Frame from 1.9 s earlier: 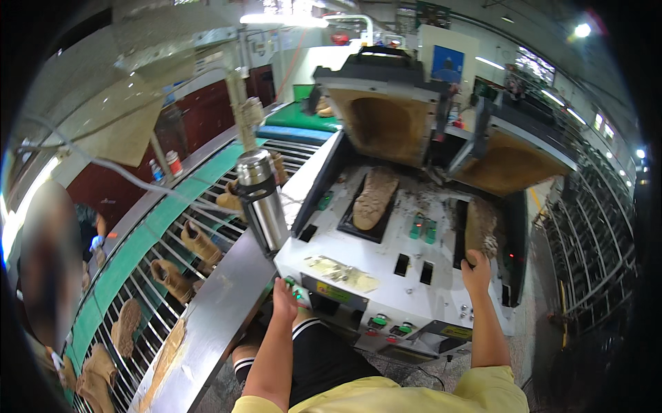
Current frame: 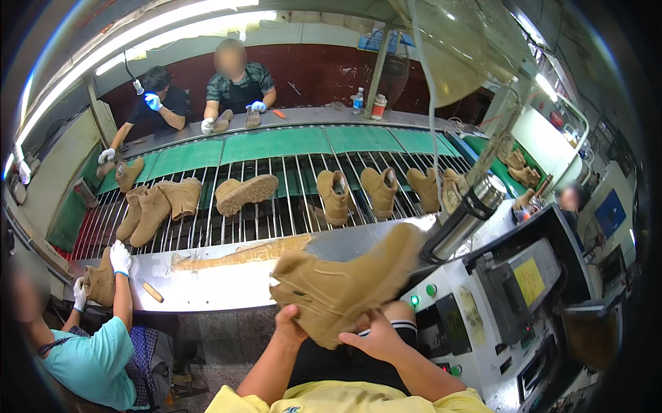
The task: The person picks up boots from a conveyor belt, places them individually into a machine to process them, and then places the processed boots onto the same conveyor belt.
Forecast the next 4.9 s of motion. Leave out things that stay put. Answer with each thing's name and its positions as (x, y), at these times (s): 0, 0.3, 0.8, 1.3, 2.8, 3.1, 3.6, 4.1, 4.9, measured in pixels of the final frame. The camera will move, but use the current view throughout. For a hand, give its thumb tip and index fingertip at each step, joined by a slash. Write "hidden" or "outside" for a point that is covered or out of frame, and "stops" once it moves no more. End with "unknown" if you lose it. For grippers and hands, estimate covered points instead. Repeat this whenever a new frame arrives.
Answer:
tan suede boot: (341, 284) (276, 223) (305, 193) (317, 198) stops
tan suede boot: (246, 193) (246, 193) (246, 193) (250, 188) (462, 318) (528, 377) (552, 365) (544, 363) (544, 367)
left hand: (296, 308)/(315, 282) (273, 237)/(269, 230) (316, 217)/(299, 207) (241, 204)/(238, 183) (396, 321)/(398, 321) (309, 289)/(311, 293) (286, 260)/(286, 262) (296, 268)/(296, 269) (416, 361)/(414, 364)
right hand: (344, 333)/(351, 305) (325, 296)/(326, 287) (318, 278)/(323, 260) (313, 278)/(318, 262) (485, 335)/(471, 317) (533, 390)/(540, 382) (561, 353)/(578, 354) (544, 358)/(553, 362) outside

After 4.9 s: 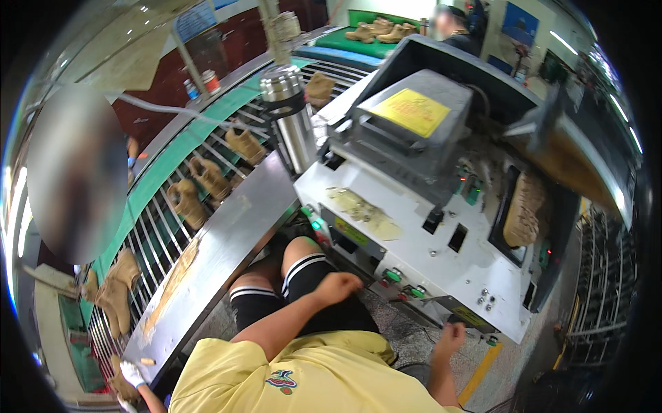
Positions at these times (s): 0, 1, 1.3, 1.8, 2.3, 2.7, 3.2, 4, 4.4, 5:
tan suede boot: hidden (434, 138) (438, 133) (322, 196) (186, 301) (155, 299) (170, 227) (173, 232) stops
tan suede boot: (123, 269) (123, 269) (123, 269) (123, 269) (123, 269) (123, 269) (123, 269) (126, 250) (127, 259) (120, 259)
left hand: (352, 286)/(356, 288) (189, 308)/(195, 310) (193, 305)/(197, 308) (319, 312)/(317, 271) (182, 337)/(187, 313) (159, 309)/(160, 303) (181, 235)/(167, 237) (133, 268)/(139, 267) (141, 266)/(146, 266) (128, 259)/(132, 263)
right hand: (448, 324)/(449, 329) (413, 130)/(437, 134) (438, 108)/(447, 111) (362, 212)/(366, 168) (217, 315)/(213, 302) (277, 297)/(275, 294) (234, 264)/(233, 262) (220, 273)/(221, 272) stops

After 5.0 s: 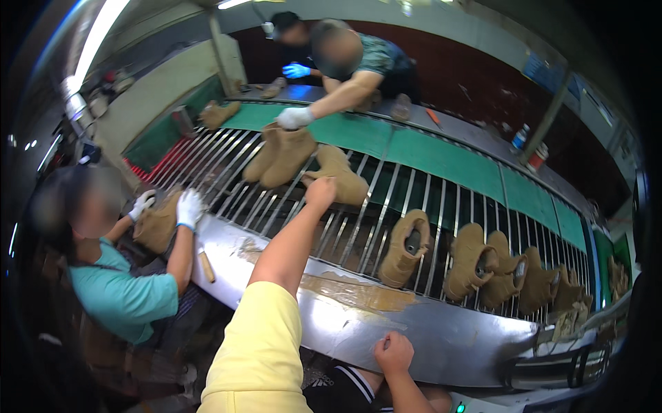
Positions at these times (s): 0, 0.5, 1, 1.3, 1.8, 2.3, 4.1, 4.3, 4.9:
tan suede boot: (339, 178) (317, 345) outside outside hidden outside hidden hidden hidden
left hand: (339, 179)/(336, 184) (335, 319)/(324, 327) outside outside (368, 337)/(360, 346) (357, 323)/(356, 331) (436, 398)/(436, 402) (404, 371)/(406, 376) (414, 377)/(413, 380)
right hand: (387, 340)/(390, 341) (393, 347)/(375, 339) outside outside unknown

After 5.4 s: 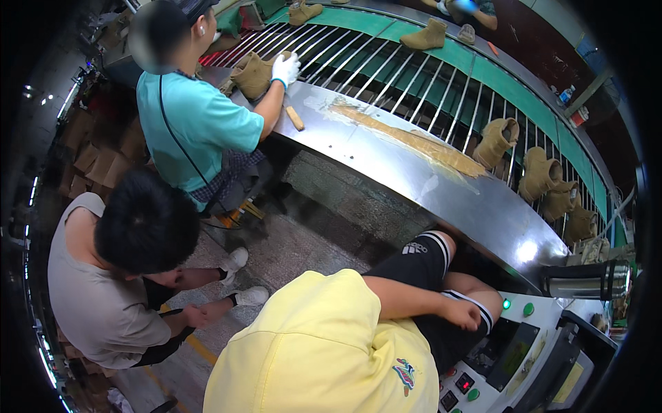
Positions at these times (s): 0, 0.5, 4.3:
tan suede boot: hidden (508, 222) (481, 128)
left hand: (474, 330)/(474, 329) (452, 217)/(472, 216) (445, 190)/(444, 176)
right hand: outside (495, 299)/(511, 276) unknown

